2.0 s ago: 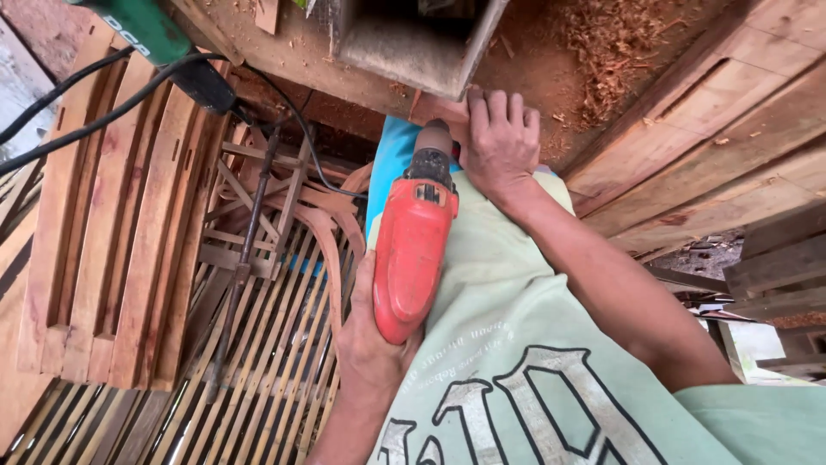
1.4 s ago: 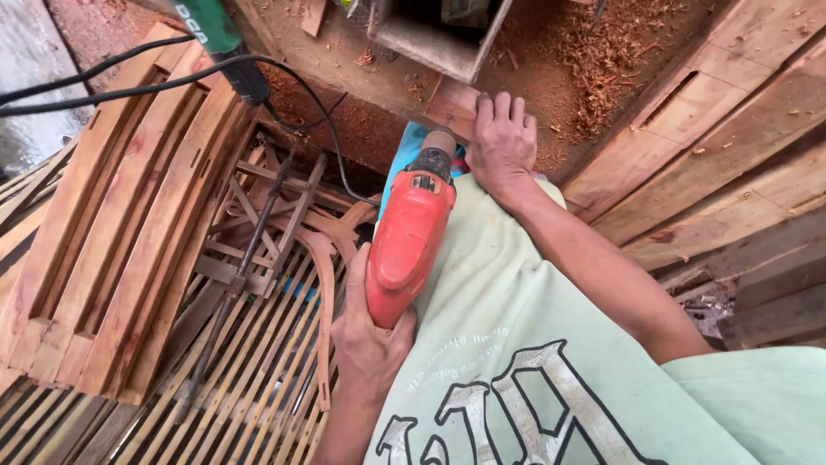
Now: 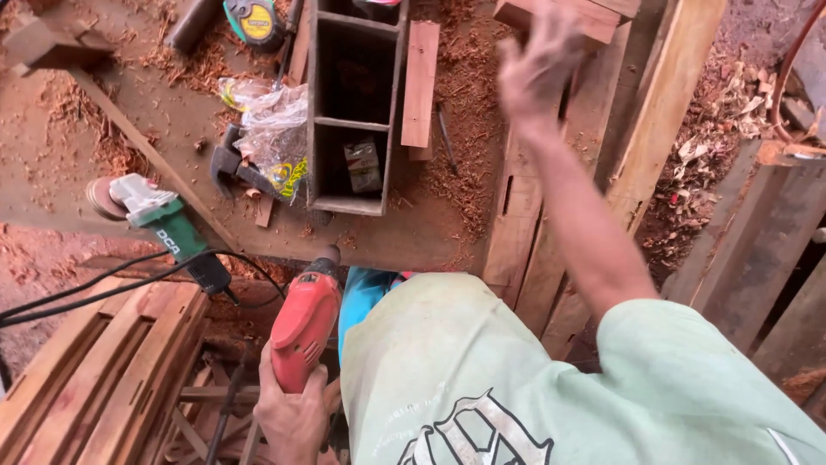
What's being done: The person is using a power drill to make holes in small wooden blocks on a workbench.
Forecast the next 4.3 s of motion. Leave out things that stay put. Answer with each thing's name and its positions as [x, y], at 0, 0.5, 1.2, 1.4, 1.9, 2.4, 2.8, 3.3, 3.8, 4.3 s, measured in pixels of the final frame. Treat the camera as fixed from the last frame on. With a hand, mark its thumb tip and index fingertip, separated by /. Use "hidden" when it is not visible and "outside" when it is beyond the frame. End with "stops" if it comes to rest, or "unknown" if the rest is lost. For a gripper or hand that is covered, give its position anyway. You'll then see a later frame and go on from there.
red power drill: [306, 320] [299, 328] [309, 316] [305, 316] [311, 319] [310, 347] [298, 357] [305, 338] [311, 340] [314, 343]
small reddish wooden block: [560, 15] [558, 65] [416, 237] [410, 234] [418, 248] stops
left hand: [318, 370]/[269, 338] [311, 378]/[269, 344] [314, 363]/[279, 332] [312, 358]/[275, 325] [326, 350]/[290, 313] [242, 365]/[225, 341] [297, 398]/[288, 400] [308, 431]/[296, 422] [239, 402]/[237, 382] [343, 370]/[289, 333]
right hand: [505, 37]/[541, 4] [551, 73]/[575, 55] [428, 255]/[431, 233] [426, 251]/[426, 229] [336, 334]/[282, 294] [328, 332]/[284, 308] [307, 353]/[265, 313] [298, 354]/[266, 327] [304, 356]/[272, 331] [310, 354]/[282, 325]

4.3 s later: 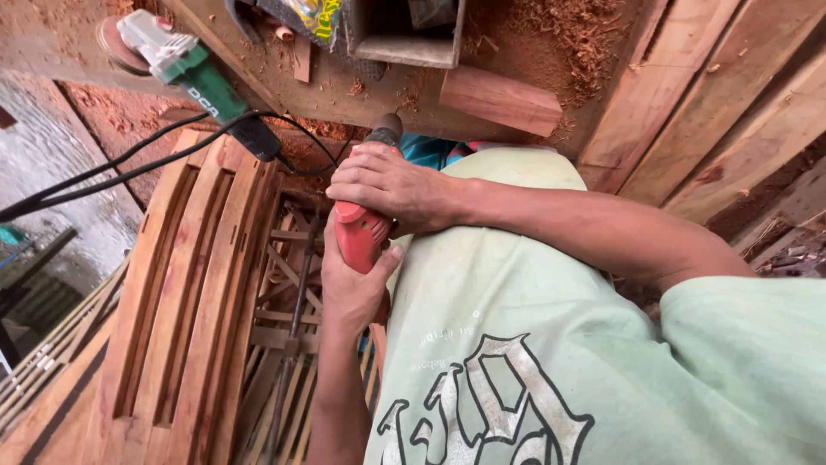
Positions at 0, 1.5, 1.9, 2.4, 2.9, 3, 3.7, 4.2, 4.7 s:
red power drill: [363, 213] [440, 225] [439, 223] [460, 217] [458, 214] [458, 214] [468, 210] stops
small reddish wooden block: [501, 102] [501, 102] [501, 102] [501, 92] [501, 83] [501, 84] [505, 78] stops
left hand: [395, 246]/[336, 199] [438, 291]/[399, 231] [443, 287]/[399, 230] [454, 285]/[411, 223] [456, 280]/[409, 217] [456, 277]/[409, 214] [463, 284]/[415, 211] [454, 285]/[418, 204] [463, 284]/[419, 207]
right hand: [360, 225]/[325, 191] [418, 254]/[406, 261] [414, 263]/[402, 256] [517, 107]/[518, 73] [524, 94]/[521, 68] [524, 95]/[521, 68] [525, 88]/[521, 62] [525, 86]/[520, 60] [519, 84]/[519, 60]

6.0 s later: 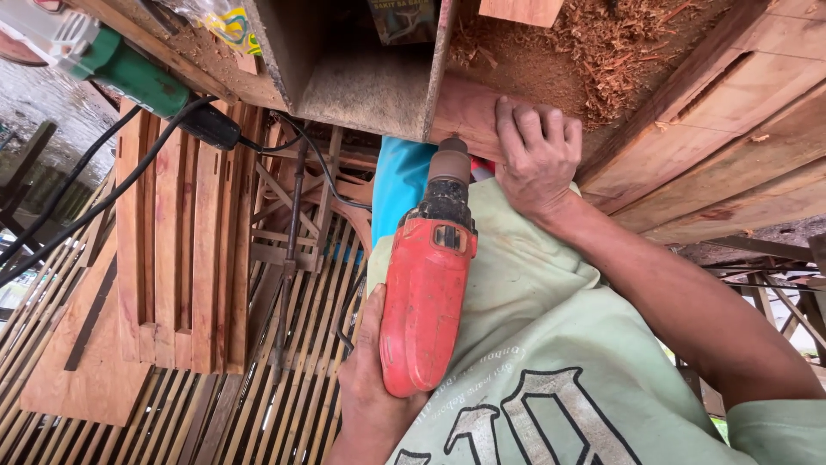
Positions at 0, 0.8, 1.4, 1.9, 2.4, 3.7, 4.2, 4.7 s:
red power drill: [427, 289] [425, 274] [394, 320] [392, 329] [395, 320] [335, 337] [317, 304] [304, 262]
small reddish wooden block: [485, 119] [483, 117] [476, 64] [473, 58] [467, 62] [476, 76] [492, 141] [494, 115]
left hand: [422, 357]/[371, 294] [413, 348]/[385, 280] [412, 368]/[363, 292] [399, 380]/[366, 306] [407, 369]/[359, 296] [361, 379]/[310, 325] [335, 343]/[294, 295] [311, 317]/[271, 259]
right hand: [495, 137]/[503, 97] [478, 132]/[491, 100] [505, 92]/[513, 57] [506, 80]/[507, 61] [503, 76]/[502, 63] [465, 98]/[493, 56] [474, 150]/[517, 61] [505, 123]/[584, 103]

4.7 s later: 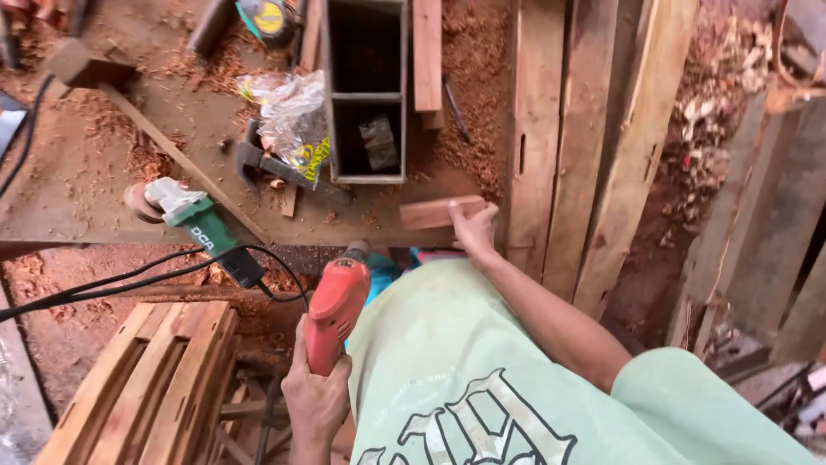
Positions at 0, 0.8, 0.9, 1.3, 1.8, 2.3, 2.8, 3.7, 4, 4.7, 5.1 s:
red power drill: [336, 305] [347, 322] [353, 320] [376, 304] [388, 290] [390, 290] [397, 280] [412, 290] [416, 291] [423, 288] [423, 284]
small reddish wooden block: [443, 212] [427, 213] stops
left hand: [342, 360]/[305, 316] [364, 374]/[322, 342] [369, 372]/[328, 339] [386, 365]/[337, 323] [398, 346]/[352, 305] [398, 346]/[351, 305] [397, 340]/[361, 284] [418, 344]/[373, 292] [430, 336]/[376, 293] [414, 322]/[382, 295] [410, 315]/[382, 291]
right hand: [449, 205]/[487, 198] [422, 225]/[427, 202] [421, 227]/[426, 201] [410, 245]/[422, 200] [416, 236]/[420, 199] [417, 236]/[420, 199] [429, 234]/[429, 202] [441, 221]/[434, 198] [440, 220]/[434, 197] [428, 214]/[431, 196] [433, 223]/[430, 196]

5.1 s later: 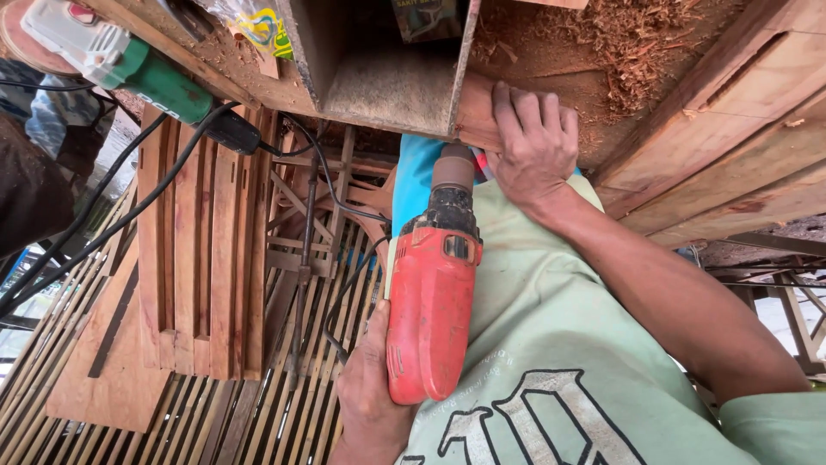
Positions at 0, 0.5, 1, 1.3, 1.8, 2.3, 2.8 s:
red power drill: [434, 297] [435, 296] [436, 294] [437, 291] [437, 286] [441, 270] [441, 286]
left hand: [406, 341]/[375, 313] [405, 340]/[375, 313] [401, 336]/[376, 310] [405, 333]/[378, 304] [407, 326]/[380, 301] [453, 337]/[390, 291] [442, 356]/[393, 303]
right hand: [491, 135]/[502, 84] [479, 130]/[502, 84] [479, 131]/[502, 84] [473, 132]/[501, 84] [466, 147]/[502, 84] [462, 126]/[502, 85] [473, 124]/[505, 86]

